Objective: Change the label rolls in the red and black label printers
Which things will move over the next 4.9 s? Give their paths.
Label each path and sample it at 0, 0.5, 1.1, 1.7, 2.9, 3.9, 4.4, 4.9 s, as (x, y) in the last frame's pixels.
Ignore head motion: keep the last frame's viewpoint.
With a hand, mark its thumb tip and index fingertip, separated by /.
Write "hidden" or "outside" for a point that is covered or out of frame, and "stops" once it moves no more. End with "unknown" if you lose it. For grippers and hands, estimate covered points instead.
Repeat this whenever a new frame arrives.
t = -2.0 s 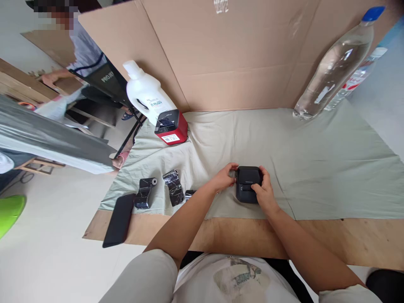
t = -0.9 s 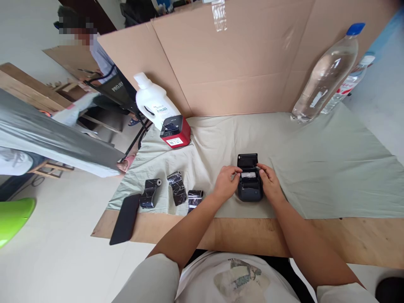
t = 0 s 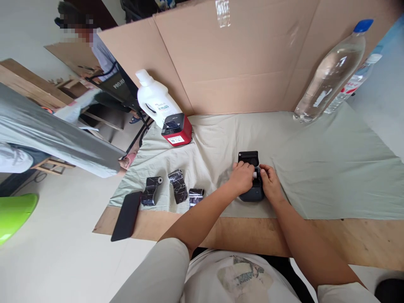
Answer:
white label roll with black tail: (254, 175) (252, 174) (212, 193) (211, 207) stops
black marbled label roll: (196, 196) (196, 196) (196, 196) (189, 201) (255, 173) (254, 178) (251, 180) (251, 177)
left hand: (251, 177)/(253, 174) (251, 176)/(254, 172) (216, 192)/(221, 186) (189, 196)/(193, 191) (248, 175)/(256, 165) (240, 174)/(248, 175) (242, 174)/(248, 176) (243, 180)/(253, 177)

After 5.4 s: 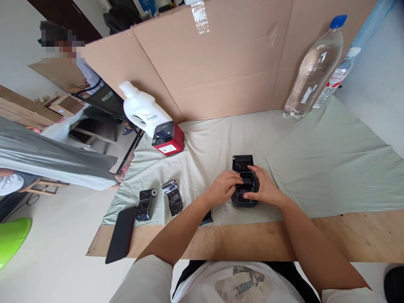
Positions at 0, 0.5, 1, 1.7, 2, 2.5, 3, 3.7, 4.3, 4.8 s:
black label printer: (244, 186) (243, 187) (244, 188) (239, 186) (245, 175) (292, 125) (297, 128) stops
red label printer with black lid: (168, 139) (168, 139) (168, 139) (168, 139) (168, 139) (168, 139) (167, 139) (222, 155) (234, 173) (235, 173)
left hand: (234, 185)/(244, 185) (235, 178)/(237, 163) (236, 194)/(241, 181) (227, 206)/(227, 197) (228, 224)/(236, 213) (227, 231)/(235, 221) (148, 140)/(150, 139) (204, 164)/(206, 153) (217, 180)/(215, 162) (219, 183)/(218, 160)
right hand: (243, 195)/(248, 167) (246, 192)/(251, 171) (251, 181)/(247, 181) (231, 197)/(240, 173) (243, 186)/(243, 163) (285, 133)/(296, 120) (190, 149)/(188, 136) (230, 182)/(234, 160) (247, 186)/(243, 177) (241, 190)/(240, 185)

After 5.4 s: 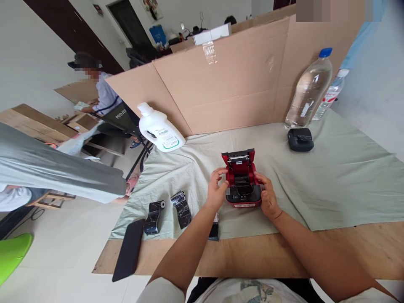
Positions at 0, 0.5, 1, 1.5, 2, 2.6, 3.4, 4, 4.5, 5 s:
black marbled label roll: (181, 209) (181, 209) (181, 209) (183, 209) (186, 210) (243, 187) (242, 189) (243, 189) hidden hidden
black marbled label roll: (242, 183) (245, 180) (217, 178) (186, 209) (186, 203) stops
left hand: (227, 182)/(229, 171) (241, 182)/(243, 177) (218, 180)/(219, 171) (182, 205)/(186, 193) (170, 219)/(183, 200) (237, 178)/(246, 174) (234, 168)/(237, 163) (230, 165)/(230, 150) (232, 197)/(233, 182) (232, 195)/(232, 183)
right hand: (264, 192)/(256, 176) (264, 191)/(256, 177) (263, 191)/(256, 178) (263, 191)/(256, 178) (262, 190)/(255, 179) (261, 191)/(255, 179) (249, 212)/(249, 191) (252, 202)/(248, 200) (247, 202)/(249, 189) (246, 202)/(251, 186)

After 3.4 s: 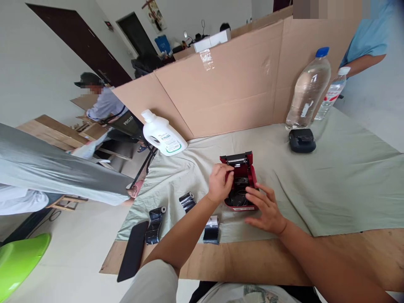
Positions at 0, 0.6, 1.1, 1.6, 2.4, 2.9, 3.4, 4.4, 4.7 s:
black label printer: (302, 141) (302, 141) (302, 141) (302, 141) (302, 141) (302, 141) (302, 141) (295, 144) (253, 184)
red label printer with black lid: (241, 185) (240, 185) (240, 184) (240, 184) (240, 186) (190, 157) (177, 156) stops
left hand: (232, 171)/(235, 166) (227, 168)/(227, 153) (230, 200)/(231, 185) (230, 198)/(230, 186) unknown
right hand: (246, 215)/(246, 194) (251, 205)/(246, 204) (245, 205)/(247, 192) (244, 205)/(249, 189) (260, 191)/(254, 179) (245, 202)/(242, 187) (243, 202)/(240, 189) (289, 152)/(299, 139) (255, 194)/(257, 178)

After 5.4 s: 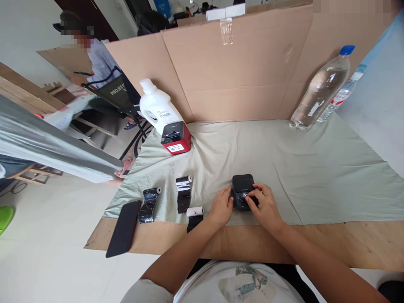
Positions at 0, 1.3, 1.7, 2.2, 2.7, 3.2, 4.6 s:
black marbled label roll: hidden hidden (244, 194) (248, 188) (249, 189) (196, 202) (165, 222)
black marbled label roll: (184, 193) (184, 193) (184, 193) (184, 193) (184, 193) (184, 193) (251, 194)
left hand: (230, 198)/(234, 188) (237, 192)/(233, 180) (236, 177)/(231, 172) (247, 186)/(247, 185) (247, 188)/(247, 182) (202, 198)/(205, 188) (244, 191)/(248, 182)
right hand: (248, 197)/(248, 197) (252, 191)/(255, 182) (252, 191)/(254, 182) (254, 190)/(254, 182) (256, 189)/(253, 182) (256, 188)/(253, 183) (248, 195)/(254, 179)

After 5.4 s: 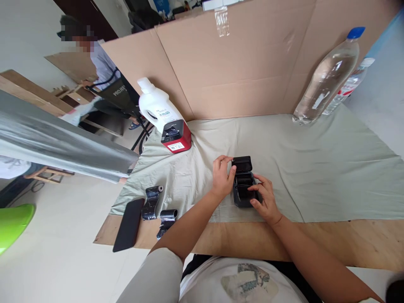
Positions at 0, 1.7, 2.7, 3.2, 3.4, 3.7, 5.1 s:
black label printer: (245, 187) (243, 189) (306, 130) (303, 133) stops
red label printer with black lid: (176, 136) (176, 136) (176, 136) (176, 136) (176, 136) (179, 138) (241, 175)
left hand: (235, 166)/(234, 158) (223, 185)/(230, 175) (255, 211)/(258, 192) (168, 146)/(169, 145) (157, 138)/(159, 138) (165, 137)/(169, 134) (227, 186)/(232, 167)
right hand: (250, 199)/(249, 191) (234, 206)/(249, 181) (295, 137)/(323, 124) (220, 141)/(223, 128) (190, 148)/(192, 134) unknown

